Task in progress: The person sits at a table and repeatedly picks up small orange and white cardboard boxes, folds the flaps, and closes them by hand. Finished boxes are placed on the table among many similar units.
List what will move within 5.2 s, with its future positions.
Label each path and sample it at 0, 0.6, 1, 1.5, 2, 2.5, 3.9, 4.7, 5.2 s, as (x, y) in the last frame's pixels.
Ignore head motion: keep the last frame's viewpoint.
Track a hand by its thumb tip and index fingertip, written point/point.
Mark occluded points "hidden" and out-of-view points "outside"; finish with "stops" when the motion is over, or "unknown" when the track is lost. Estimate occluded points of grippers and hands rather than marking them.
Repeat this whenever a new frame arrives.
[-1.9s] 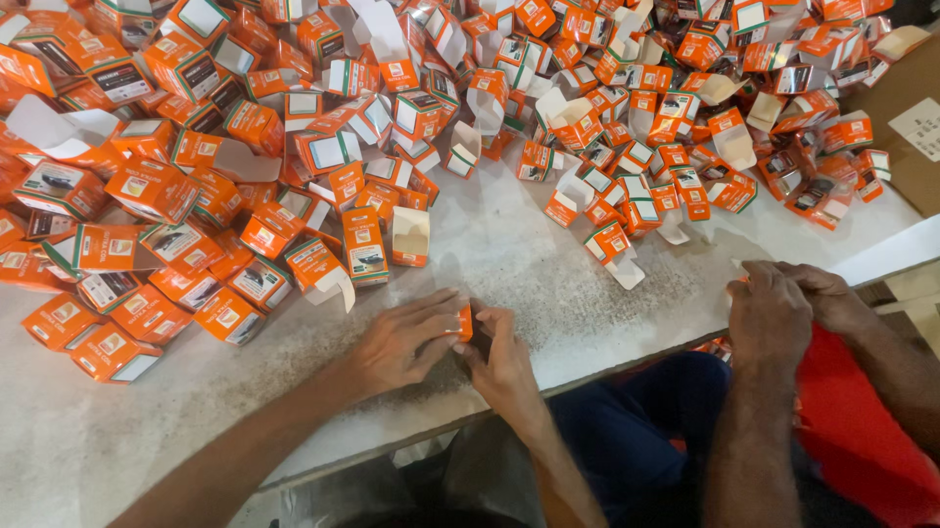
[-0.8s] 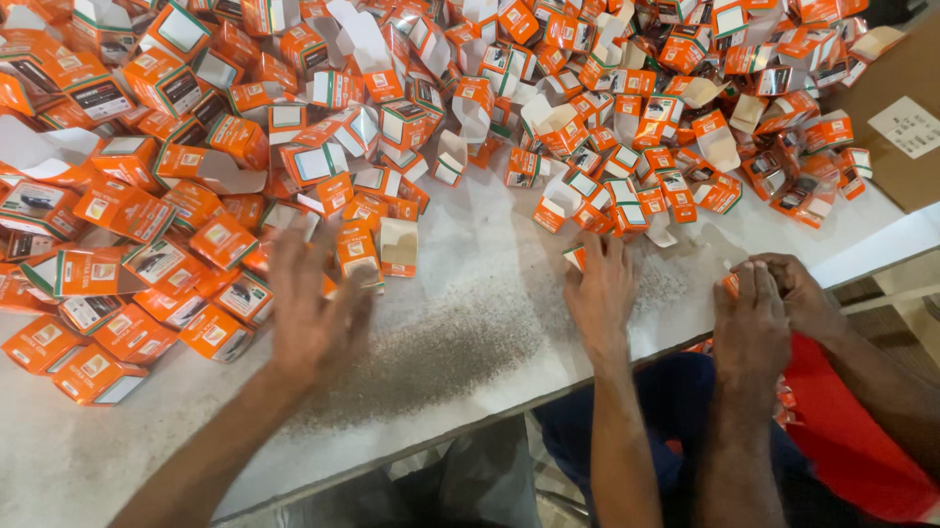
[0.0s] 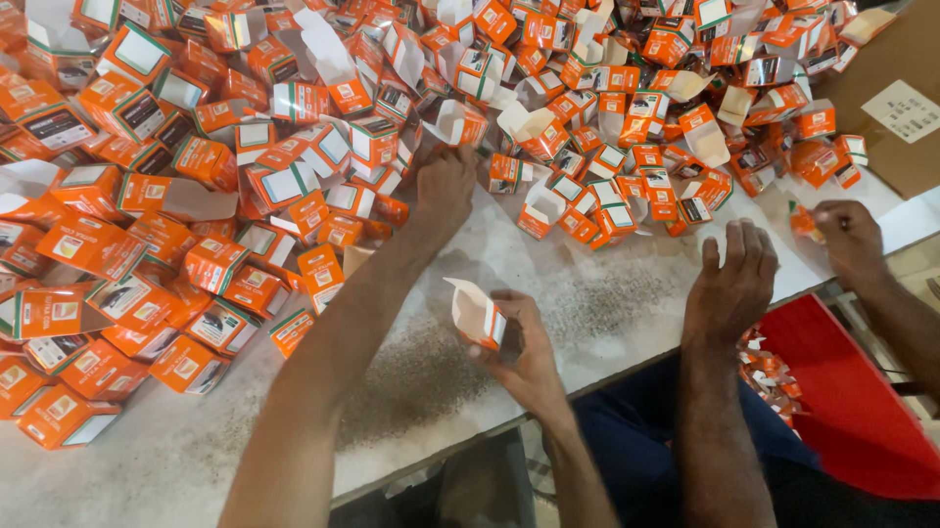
small orange and white carton: (479, 318) (453, 355) (432, 373) (413, 364) (412, 361) (413, 365) hidden hidden hidden
small orange and white carton: (360, 264) (360, 264) (360, 264) (360, 264) (360, 264) (360, 264) (371, 287) (428, 299) (425, 338)
orange and green plastic packet: hidden (454, 260) (426, 359) (410, 362) hidden hidden hidden hidden hidden
left hand: (468, 181)/(460, 149) (434, 284)/(442, 257) (412, 394)/(425, 371) (418, 361)/(390, 319) (411, 369)/(414, 351) (410, 365)/(422, 337) (333, 231)/(337, 210) (450, 151)/(456, 124) (431, 251)/(449, 191)
right hand: (471, 346)/(492, 310) (448, 388)/(461, 341) (429, 397)/(428, 346) (413, 399)/(425, 358) (420, 394)/(418, 351) (416, 392)/(425, 360) (366, 312)/(384, 286) (427, 326)/(444, 288) (432, 370)/(440, 327)

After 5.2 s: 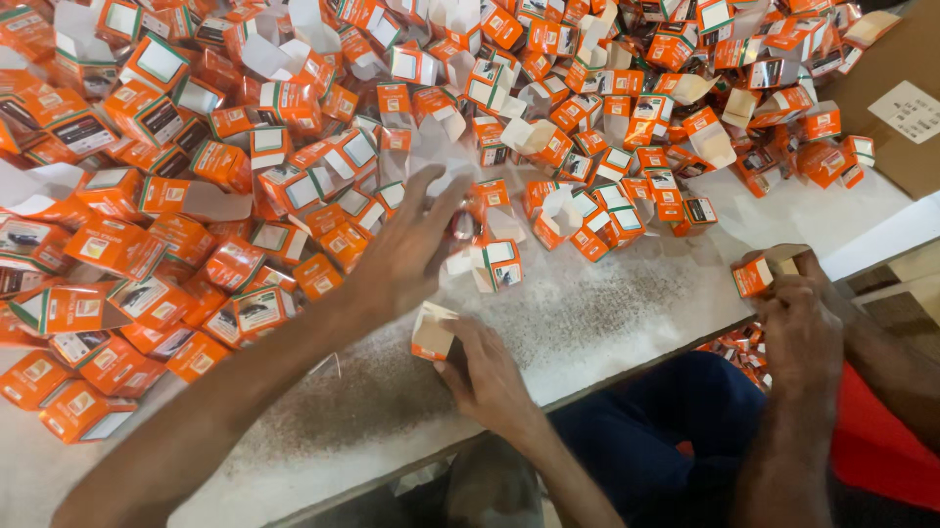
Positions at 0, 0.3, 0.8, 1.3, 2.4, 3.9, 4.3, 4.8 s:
small orange and white carton: (433, 333) (430, 355) (421, 343) (418, 342) (414, 349) stops
orange and green plastic packet: (461, 227) (407, 358) (425, 366) (421, 346) (421, 349) hidden hidden hidden
left hand: (439, 249)/(457, 190) (391, 372)/(392, 339) (408, 371)/(413, 350) (419, 358)/(408, 340) (412, 362)/(408, 331) (396, 351)/(407, 326) (411, 361)/(413, 327) (381, 370)/(419, 325)
right hand: (440, 365)/(448, 323) (427, 383)/(429, 338) (439, 384)/(427, 328) (422, 389)/(427, 327) (424, 385)/(440, 331) (418, 385)/(412, 352) (423, 382)/(437, 338) (417, 383)/(411, 352)

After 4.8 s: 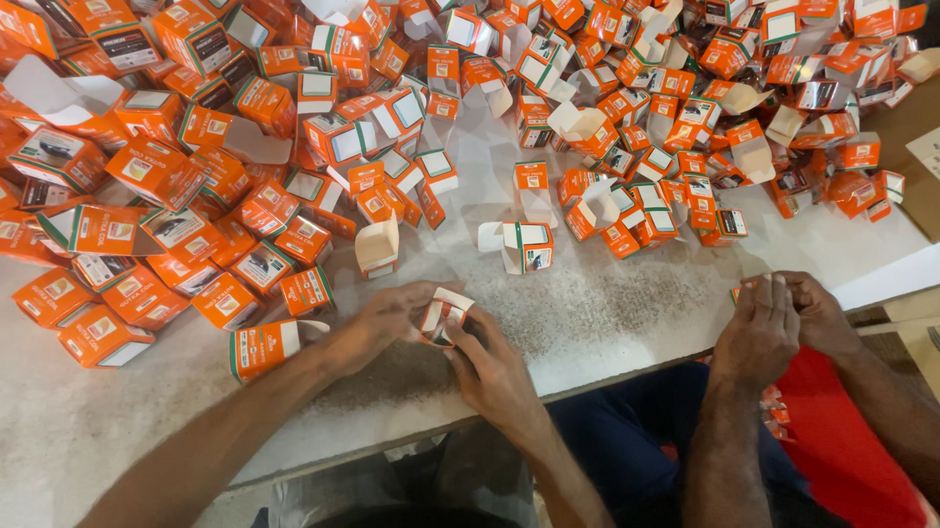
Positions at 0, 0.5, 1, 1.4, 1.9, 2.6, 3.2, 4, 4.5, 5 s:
small orange and white carton: (526, 248) (526, 248) (526, 248) (526, 248) (517, 236) (493, 265) (476, 331) (464, 327) (460, 321) (465, 319)
left hand: (415, 335)/(457, 296) (427, 328)/(452, 305) (439, 347)/(451, 327) (430, 358)/(447, 344) (375, 187)/(382, 165) (474, 95)/(478, 73) (441, 342)/(469, 320) (460, 359)/(463, 309) (462, 339)/(457, 303) (458, 328)/(459, 317)
right hand: (447, 354)/(448, 322) (451, 356)/(453, 329) (454, 354)/(480, 331) (455, 353)/(477, 319) (542, 254)/(526, 201) (492, 288)/(512, 238) (463, 350)/(481, 303) (467, 357)/(475, 308) (457, 353)/(477, 307) (456, 354)/(470, 302)

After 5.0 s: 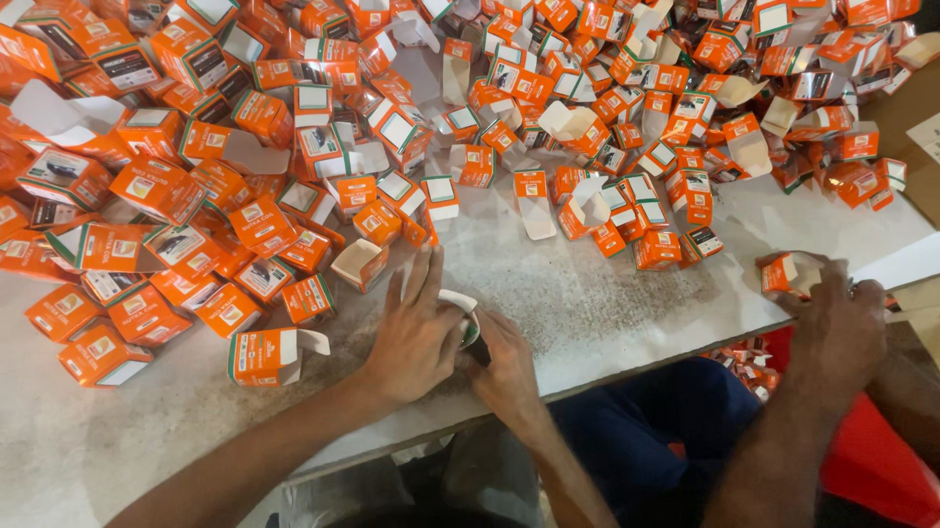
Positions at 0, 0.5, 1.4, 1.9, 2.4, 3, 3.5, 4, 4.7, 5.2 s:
small orange and white carton: (360, 264) (360, 264) (360, 264) (360, 264) (360, 264) (355, 271) (482, 307) (509, 315) hidden hidden
left hand: (456, 331)/(457, 319) (454, 328)/(440, 311) (456, 321)/(459, 314) (446, 354)/(457, 333) (423, 362)/(443, 350) (256, 228)/(259, 174) (426, 162)/(417, 125) (689, 43)/(728, 17) (697, 87)/(709, 16) (695, 70)/(697, 30)
right hand: (456, 356)/(467, 305) (450, 364)/(467, 307) (455, 354)/(461, 318) (462, 354)/(480, 332) (464, 352)/(480, 328) (346, 296)/(381, 231) (516, 303)/(500, 267) (732, 252)/(739, 230) (799, 294)/(789, 268) (792, 293)/(785, 268)

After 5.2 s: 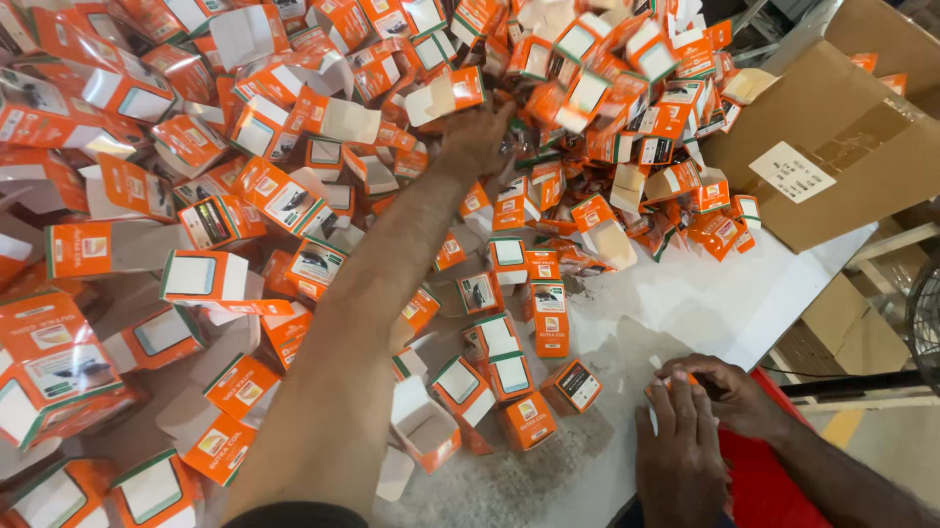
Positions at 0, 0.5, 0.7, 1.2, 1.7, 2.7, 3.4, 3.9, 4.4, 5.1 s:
left hand: (521, 152)/(512, 102) (357, 291)/(404, 250) (306, 378)/(355, 331) outside outside outside outside outside outside outside
right hand: (688, 401)/(674, 371) (654, 453)/(644, 396) outside outside outside outside outside outside outside outside

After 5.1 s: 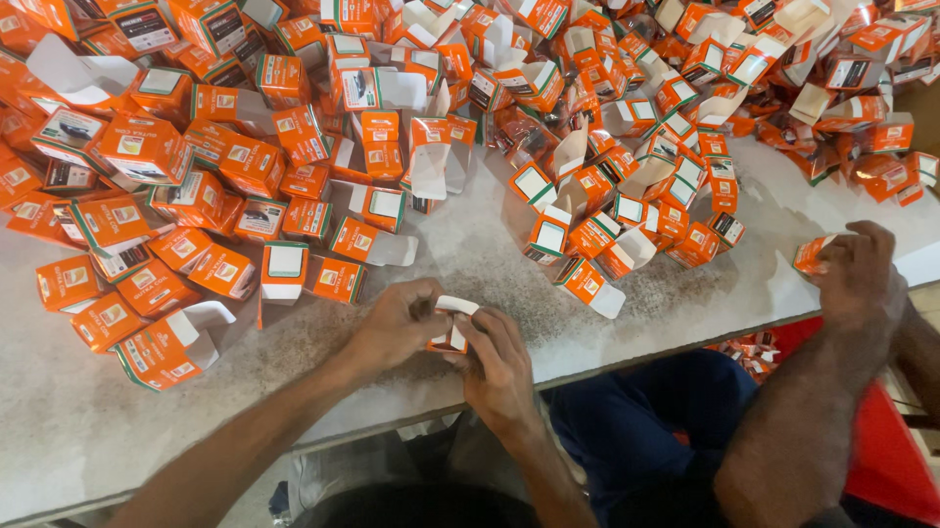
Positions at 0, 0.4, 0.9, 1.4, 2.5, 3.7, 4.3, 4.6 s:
small orange and white carton: (586, 282) (586, 282) (586, 282) (584, 281) (458, 328) (459, 322) (456, 329) (456, 337)
left hand: (450, 323)/(450, 314) (444, 361)/(452, 329) (428, 366)/(445, 355) (441, 244)/(449, 232) (432, 365)/(398, 370) (453, 317)/(452, 305) (455, 324)/(454, 314) (449, 371)/(458, 336)
right hand: (447, 354)/(460, 319) (447, 355)/(484, 320) (448, 355)/(483, 320) (571, 300)/(583, 265) (454, 357)/(478, 319) (448, 363)/(471, 321) (445, 359)/(466, 329) (455, 359)/(489, 332)

